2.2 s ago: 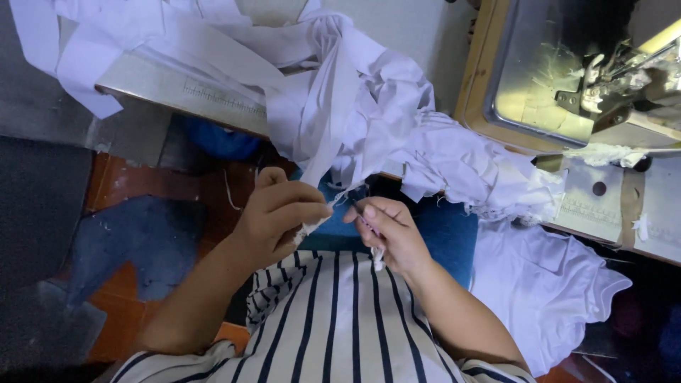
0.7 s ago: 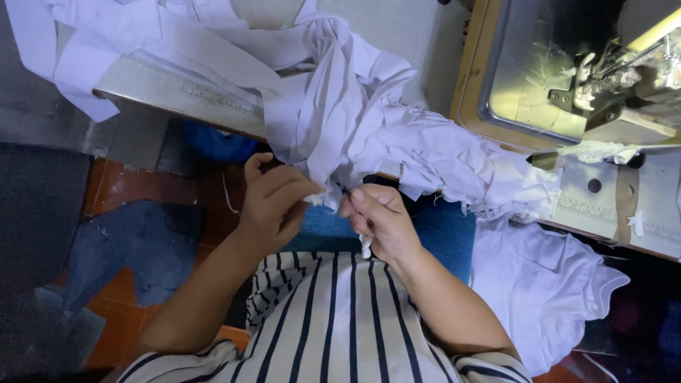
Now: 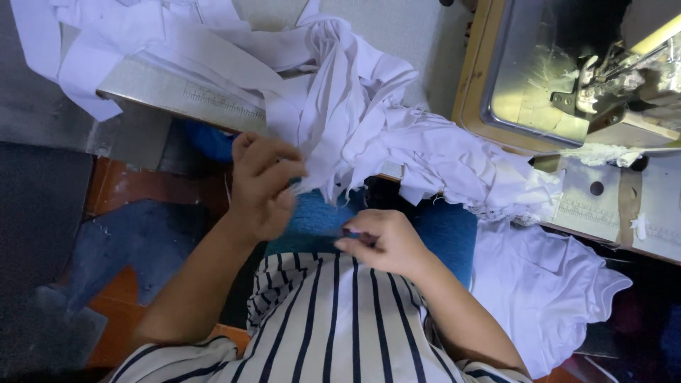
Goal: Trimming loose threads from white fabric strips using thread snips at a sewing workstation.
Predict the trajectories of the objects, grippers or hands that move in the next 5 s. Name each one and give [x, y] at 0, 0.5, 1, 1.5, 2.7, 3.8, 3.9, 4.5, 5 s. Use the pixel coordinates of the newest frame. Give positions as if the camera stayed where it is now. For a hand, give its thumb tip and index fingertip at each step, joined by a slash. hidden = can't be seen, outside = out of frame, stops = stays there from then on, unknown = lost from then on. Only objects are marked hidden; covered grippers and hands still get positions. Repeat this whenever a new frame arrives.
pink thread snips: [353, 236] [383, 201] [419, 208] [415, 199] [632, 196] [622, 207] stops
bundle of white fabric strips: [328, 104] [340, 95] [346, 81] [347, 99] [335, 91] [340, 96] [335, 96] [354, 107] [351, 112]
left hand: [306, 193]/[315, 179] [341, 160]/[344, 200] [405, 149]/[402, 147] [352, 176]/[377, 178] [302, 145]/[332, 132] [316, 41]/[309, 11] [313, 41]/[305, 17] [301, 55]/[307, 30] [275, 38]/[288, 29]
right hand: [337, 238]/[343, 234] [386, 187]/[363, 196] [428, 200]/[392, 203] [421, 198]/[395, 201] [615, 190]/[631, 193] unknown

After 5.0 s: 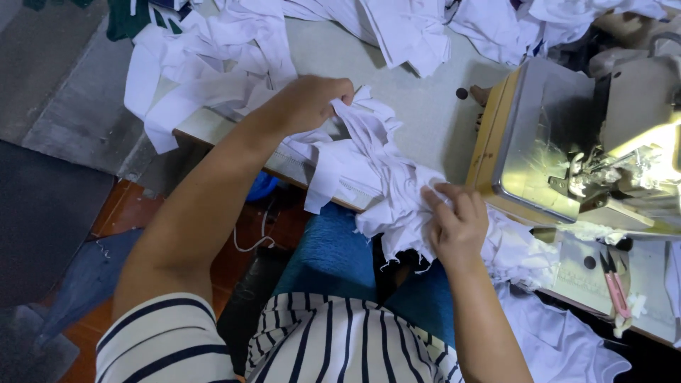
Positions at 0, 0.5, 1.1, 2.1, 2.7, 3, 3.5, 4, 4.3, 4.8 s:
bundle of white fabric strips: [385, 176] [364, 160] [357, 158] [401, 179] [429, 197] [405, 183] [382, 179] [365, 261] [462, 328] outside
left hand: [329, 111]/[341, 107] [316, 119]/[315, 130] [323, 130]/[336, 129] [354, 151]/[390, 107] [390, 151]/[408, 151] [327, 128]/[376, 98] [338, 128]/[377, 93] [435, 372]/[463, 365] [285, 181]/[307, 131] [298, 175]/[296, 165]
right hand: [440, 202]/[423, 195] [396, 180]/[405, 176] [376, 140]/[376, 134] [435, 207]/[450, 182] [593, 248]/[584, 268] unknown

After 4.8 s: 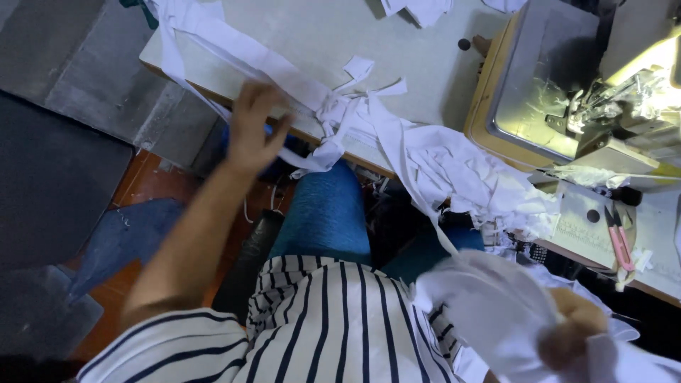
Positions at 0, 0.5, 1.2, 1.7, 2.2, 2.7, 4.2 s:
bundle of white fabric strips: [511, 314] [473, 352] [432, 238] [526, 192] [565, 167] [509, 163] hidden
long white strip with bunched end: [319, 157] [319, 157] [282, 169] hidden hidden hidden [366, 192]
left hand: [293, 117]/[291, 107] [389, 160]/[411, 159] [311, 197]/[319, 199] [402, 215]/[387, 173] [369, 135]/[366, 102] [366, 124]/[371, 99] [320, 153]/[314, 128]
right hand: [489, 318]/[454, 316] [589, 346]/[572, 332] [446, 247]/[449, 224] [506, 212]/[489, 175] [547, 186]/[514, 164] [535, 129]/[495, 129] [384, 203]/[373, 191]

